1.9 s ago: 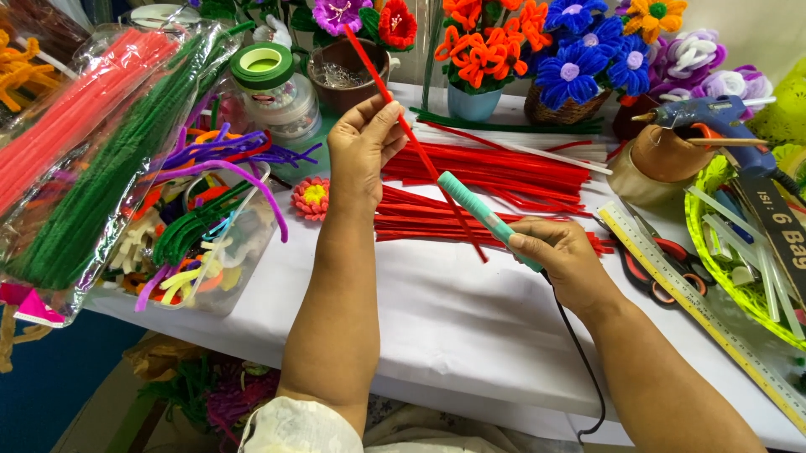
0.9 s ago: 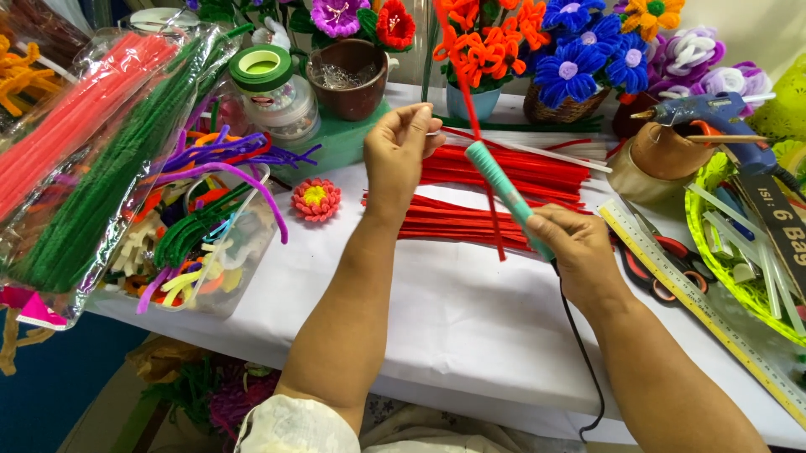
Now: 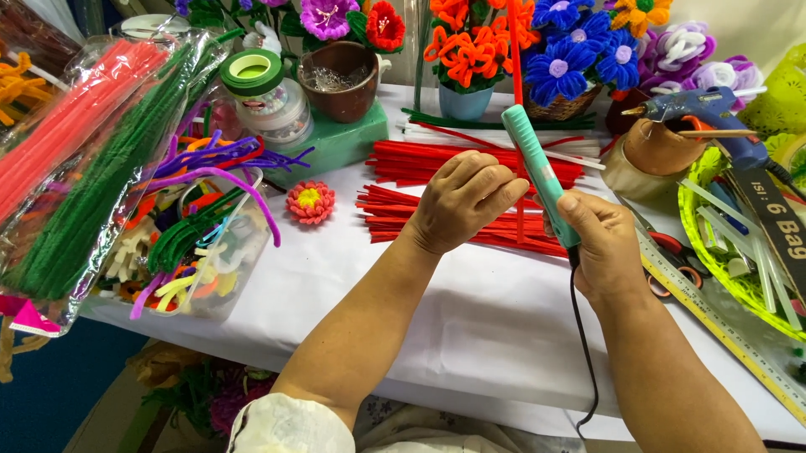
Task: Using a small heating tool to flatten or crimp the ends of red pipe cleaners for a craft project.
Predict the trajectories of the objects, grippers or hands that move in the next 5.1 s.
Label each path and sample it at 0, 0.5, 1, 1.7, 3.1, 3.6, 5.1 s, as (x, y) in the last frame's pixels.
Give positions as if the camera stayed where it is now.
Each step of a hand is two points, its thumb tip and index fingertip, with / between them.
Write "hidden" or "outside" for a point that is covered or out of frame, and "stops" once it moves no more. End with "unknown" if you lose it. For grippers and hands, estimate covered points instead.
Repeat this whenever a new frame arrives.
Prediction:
red pipe cleaner: (519, 107) (515, 109) (398, 96) (438, 151) (454, 116) (388, 107) (408, 113)
mint green mini hair straightener: (542, 176) (540, 175) (600, 140) (515, 191) (527, 176) (497, 198) (495, 208)
left hand: (522, 179)/(520, 185) (517, 176)/(515, 178) (342, 98)/(330, 106) (398, 111)/(385, 104) (478, 142)/(476, 136) (389, 106)/(388, 102) (387, 104)/(403, 106)
right hand: (562, 198)/(550, 217) (559, 199)/(545, 208) (603, 171)/(590, 170) (529, 217)/(510, 200) (539, 205)/(518, 191) (515, 217)/(498, 215) (513, 222)/(502, 220)

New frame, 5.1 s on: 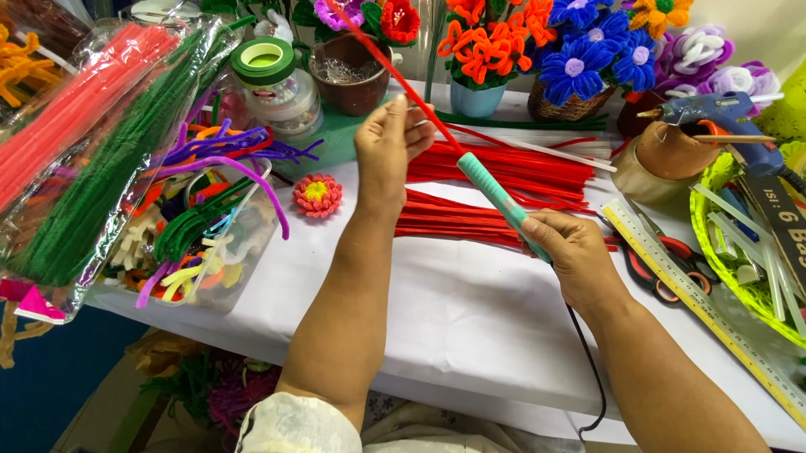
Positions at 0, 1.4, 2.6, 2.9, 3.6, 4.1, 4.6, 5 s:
red pipe cleaner: (422, 107) (398, 119) (410, 127) (407, 123) (392, 117) stops
left hand: (401, 98)/(417, 100) (374, 93)/(368, 86) (390, 97)/(384, 91) (389, 97)/(383, 90) (372, 94)/(367, 91) (368, 93)/(361, 89) (360, 91)/(361, 89) (355, 90)/(359, 88)

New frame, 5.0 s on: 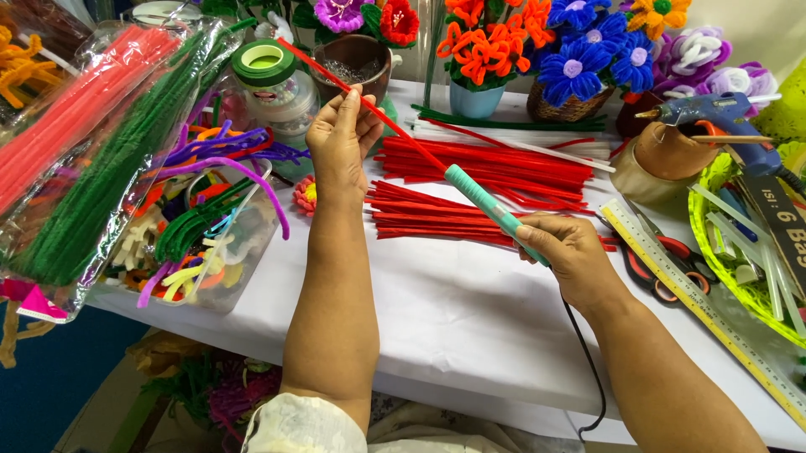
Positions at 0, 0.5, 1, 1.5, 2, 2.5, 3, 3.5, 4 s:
red pipe cleaner: (392, 123) (390, 122) (390, 123) (390, 124) (392, 124) (411, 129) (417, 129) (419, 134) (419, 137)
left hand: (354, 91)/(359, 89) (359, 94)/(357, 90) (362, 95)/(356, 91) (362, 95)/(357, 91) (362, 96)/(358, 92) (389, 99)/(385, 95) (400, 104)/(396, 98) (389, 97)/(388, 95) (386, 98)/(382, 93)

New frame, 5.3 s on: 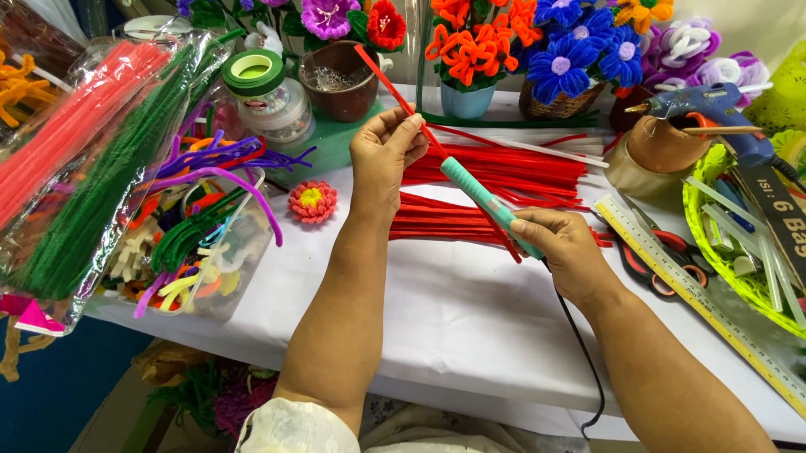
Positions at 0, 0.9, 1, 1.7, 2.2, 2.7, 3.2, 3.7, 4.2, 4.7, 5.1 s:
red pipe cleaner: (441, 151) (442, 157) (441, 157) (442, 161) (463, 170) (471, 177) (465, 182) (463, 188) (462, 195) (451, 199) (454, 198)
left hand: (417, 116)/(413, 108) (403, 111)/(401, 106) (404, 111)/(400, 106) (406, 113)/(402, 107) (438, 124)/(434, 115) (442, 121)/(442, 115) (427, 119)/(422, 110) (440, 126)/(432, 115) stops

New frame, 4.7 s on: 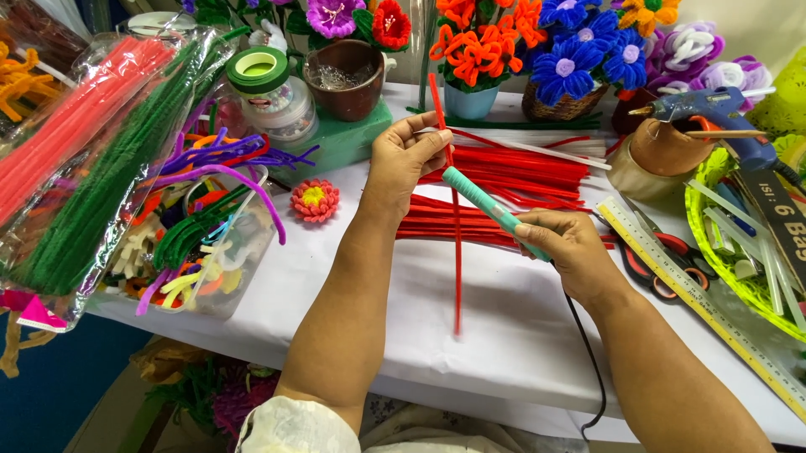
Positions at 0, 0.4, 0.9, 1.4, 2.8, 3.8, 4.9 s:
red pipe cleaner: (455, 199) (458, 198) (426, 187) (440, 165) (439, 125) (433, 131) (426, 132)
mint green mini hair straightener: (497, 214) (495, 218) (487, 245) (493, 231) (529, 183) (527, 178) (496, 217)
left hand: (449, 133)/(441, 116) (445, 130)/(437, 114) (416, 118)/(406, 104) (447, 149)/(440, 125) (427, 115)/(426, 96) (458, 138)/(456, 120) (439, 130)/(436, 113)
right hand: (516, 230)/(504, 224) (516, 234)/(503, 228) (503, 254)/(490, 252) (511, 244)/(498, 238) (553, 209)/(517, 201) (545, 208)/(519, 198) (514, 230)/(499, 226)

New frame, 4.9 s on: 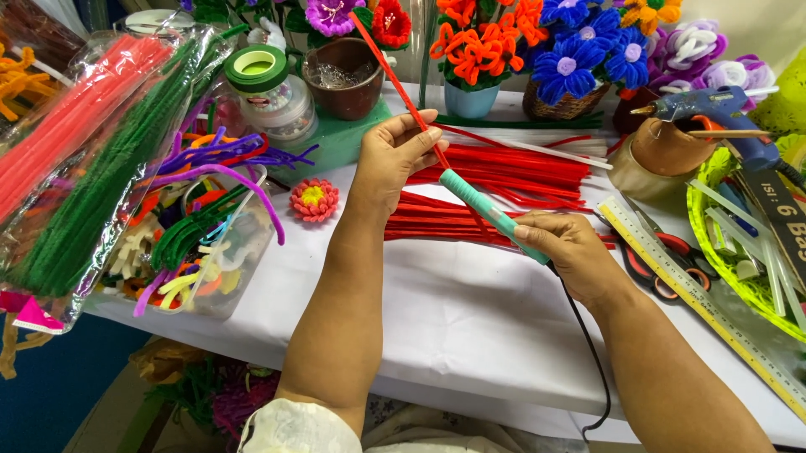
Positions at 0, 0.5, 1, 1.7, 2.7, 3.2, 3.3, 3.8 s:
red pipe cleaner: (426, 131) (424, 132) (412, 137) (425, 126) (507, 187) (510, 186) (510, 188) (510, 197)
mint green mini hair straightener: (496, 216) (496, 217) (490, 223) (495, 217) (534, 179) (539, 179) (539, 180) (547, 170)
left hand: (439, 128)/(436, 112) (407, 108)/(420, 104) (376, 106)/(382, 97) (439, 142)/(435, 114) (506, 214)/(513, 190) (511, 174)/(510, 170) (512, 174)/(510, 172) (517, 186)/(515, 188)
right hand: (514, 230)/(500, 226) (514, 233)/(500, 226) (507, 238)/(493, 232) (511, 233)/(498, 224) (542, 201)/(535, 195) (547, 200)/(542, 193) (548, 199)/(543, 192) (557, 196)/(551, 190)

